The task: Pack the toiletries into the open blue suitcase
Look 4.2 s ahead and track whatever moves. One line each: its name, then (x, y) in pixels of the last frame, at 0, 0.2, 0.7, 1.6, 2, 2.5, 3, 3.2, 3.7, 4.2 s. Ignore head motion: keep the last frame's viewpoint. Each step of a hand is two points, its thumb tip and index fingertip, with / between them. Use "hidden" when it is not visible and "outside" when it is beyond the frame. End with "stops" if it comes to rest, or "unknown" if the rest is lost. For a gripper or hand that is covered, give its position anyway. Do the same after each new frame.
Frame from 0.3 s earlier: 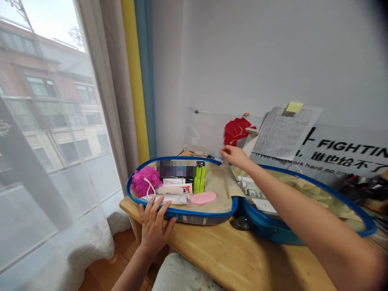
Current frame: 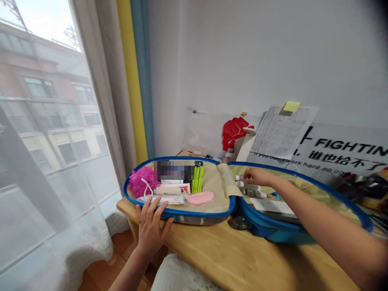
small white tube: (241, 178) (242, 178) (242, 179) (168, 177) (168, 179) stops
small white capped bottle: (244, 184) (244, 184) (244, 184) (244, 184) (244, 184) (244, 184) (242, 179) (242, 178) (237, 156) (170, 169)
right hand: (242, 180)/(244, 178) (244, 184)/(245, 181) (246, 182)/(247, 180) (169, 177)/(171, 173) (169, 178)/(171, 175) (221, 158)/(223, 156) (239, 181)/(240, 177) (239, 181)/(240, 177) (234, 161)/(236, 157) (171, 171)/(173, 166)

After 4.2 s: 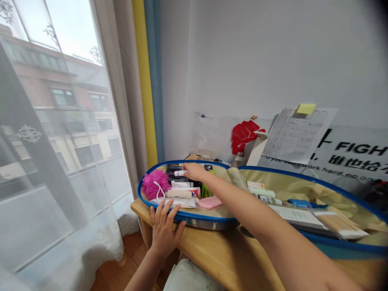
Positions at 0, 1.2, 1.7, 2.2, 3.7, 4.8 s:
long white box: (296, 216) (296, 216) (291, 214) (291, 201) (171, 169) (176, 168)
right hand: (182, 175)/(183, 170) (254, 182)/(252, 182) (292, 218)/(283, 208) (314, 204)/(290, 193) (180, 169)/(179, 162) (314, 219)/(295, 209)

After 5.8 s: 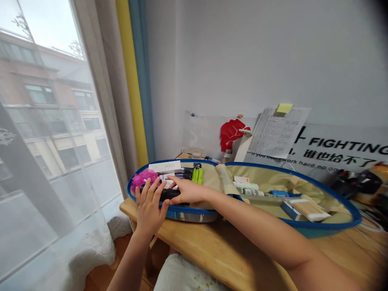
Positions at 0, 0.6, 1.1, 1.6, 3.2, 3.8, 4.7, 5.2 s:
small white and orange box: (241, 179) (241, 179) (237, 178) (228, 161) (202, 180) stops
small labelled bottle with white cap: (253, 192) (253, 192) (253, 192) (253, 192) (249, 191) (249, 191) (186, 177) (173, 184)
left hand: (166, 199)/(164, 182) (167, 200)/(168, 188) stops
right hand: (169, 206)/(164, 176) (223, 163)/(223, 161) (234, 176)/(238, 174) (225, 165)/(226, 160) (247, 189)/(249, 189) (247, 189)/(249, 189) (193, 178)/(194, 177) (175, 190)/(174, 189)

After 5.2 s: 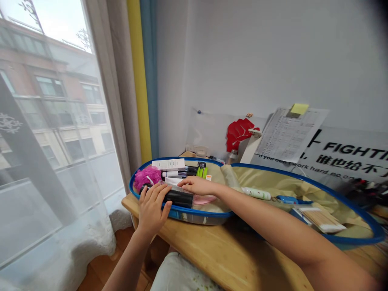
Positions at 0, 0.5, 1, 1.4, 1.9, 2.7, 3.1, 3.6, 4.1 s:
white tube with green print: (256, 193) (256, 193) (251, 191) (254, 154) (180, 177) (174, 182) stops
small blue bottle: (287, 200) (287, 200) (287, 200) (287, 200) (287, 200) (287, 200) (287, 200) (285, 198) (270, 166)
right hand: (178, 189)/(177, 187) (231, 167)/(233, 169) (248, 183)/(252, 185) (253, 161)/(256, 159) (183, 180)/(182, 173) (175, 183)/(172, 175) (226, 154)/(225, 153) (275, 186)/(276, 184) (267, 171)/(269, 168)

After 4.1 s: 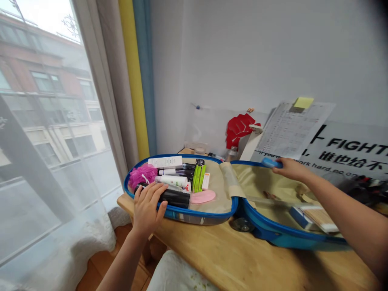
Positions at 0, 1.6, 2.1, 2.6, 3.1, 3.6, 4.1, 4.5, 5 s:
small blue bottle: (272, 163) (167, 171) stops
small gold metal clip: (270, 196) (270, 196) (260, 193) (232, 185) (195, 173) (194, 191) (195, 191) (196, 186) (199, 185)
right hand: (268, 168)/(270, 165) (242, 159)/(243, 160) (253, 185)/(253, 185) unknown

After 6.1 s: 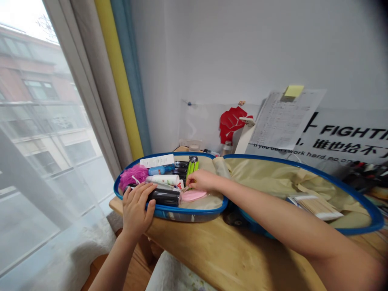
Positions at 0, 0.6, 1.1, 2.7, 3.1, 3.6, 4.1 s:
pack of cotton swabs: (316, 207) (316, 207) (316, 207) (316, 207) (302, 191) (289, 177) (277, 164)
right hand: (186, 187)/(187, 185) (186, 186)/(188, 183) (188, 189)/(190, 185) (188, 189)/(190, 186) (214, 145)/(213, 148) unknown

